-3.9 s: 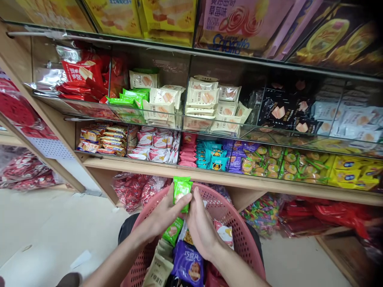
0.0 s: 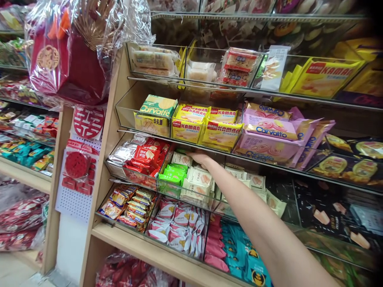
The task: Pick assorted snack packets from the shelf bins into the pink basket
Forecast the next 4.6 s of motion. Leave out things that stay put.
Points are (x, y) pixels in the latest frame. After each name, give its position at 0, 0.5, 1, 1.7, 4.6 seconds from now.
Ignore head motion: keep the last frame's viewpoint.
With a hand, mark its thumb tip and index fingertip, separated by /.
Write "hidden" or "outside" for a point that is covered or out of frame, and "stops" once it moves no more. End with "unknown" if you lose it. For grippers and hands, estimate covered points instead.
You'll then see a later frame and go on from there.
single green snack packet: (181, 151) (194, 150) (200, 197) outside hidden
right hand: (185, 152)/(187, 151) (196, 146)/(195, 148) (218, 203)/(217, 188) outside unknown

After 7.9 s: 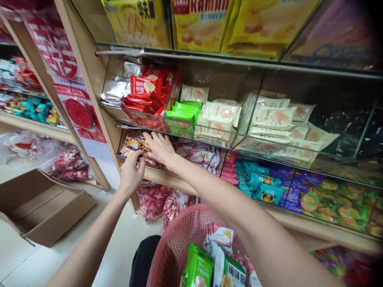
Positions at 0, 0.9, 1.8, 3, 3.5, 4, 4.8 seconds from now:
bunch of orange and blue cracker packets: hidden (146, 149) (235, 217) hidden hidden (221, 239) (209, 226)
left hand: (145, 159)/(146, 152) (142, 155)/(144, 141) (211, 206)/(209, 192) unknown
right hand: (151, 151)/(145, 136) (151, 155)/(147, 137) (244, 211)/(230, 203) outside unknown

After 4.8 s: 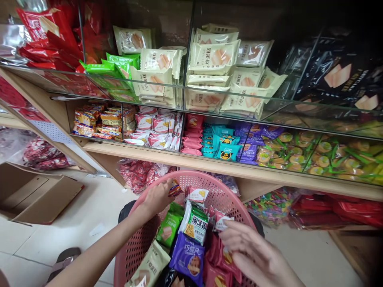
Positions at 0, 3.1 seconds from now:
left hand: (173, 195)/(173, 183) (149, 228)/(164, 202)

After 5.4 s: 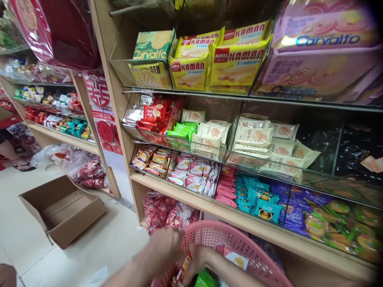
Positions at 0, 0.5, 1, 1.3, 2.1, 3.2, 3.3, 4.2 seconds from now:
small stack of orange and blue cracker packets: hidden hidden hidden hidden (188, 215) (190, 227) (191, 227) (204, 236)
left hand: (176, 246)/(178, 241) (157, 160)/(160, 156) (161, 161)/(160, 159) (158, 161)/(160, 158) (162, 189)/(171, 181) (169, 155)/(168, 158) (165, 154)/(164, 158) (176, 238)/(194, 227)

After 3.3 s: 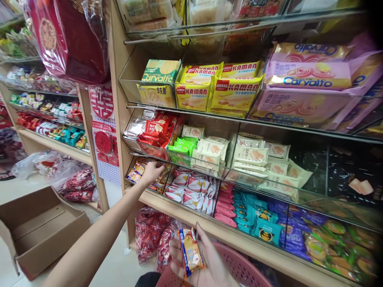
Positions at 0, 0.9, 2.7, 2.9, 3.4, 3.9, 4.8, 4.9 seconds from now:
small stack of orange and blue cracker packets: (191, 251) (206, 263) (233, 279) (231, 282) (225, 278) (231, 286) outside outside
handful of orange and blue cracker packets: hidden hidden (141, 172) (141, 172) (147, 171) (196, 242) outside outside
left hand: (165, 168)/(163, 172) (176, 266)/(196, 252) (143, 171)/(152, 163) (141, 171)/(151, 164) (144, 169)/(150, 164) (199, 262)/(201, 232) unknown
right hand: (196, 223)/(177, 236) (209, 235)/(189, 256) (230, 261)/(219, 262) (227, 262)/(217, 265) (224, 259)/(211, 265) (232, 265)/(218, 271) outside outside

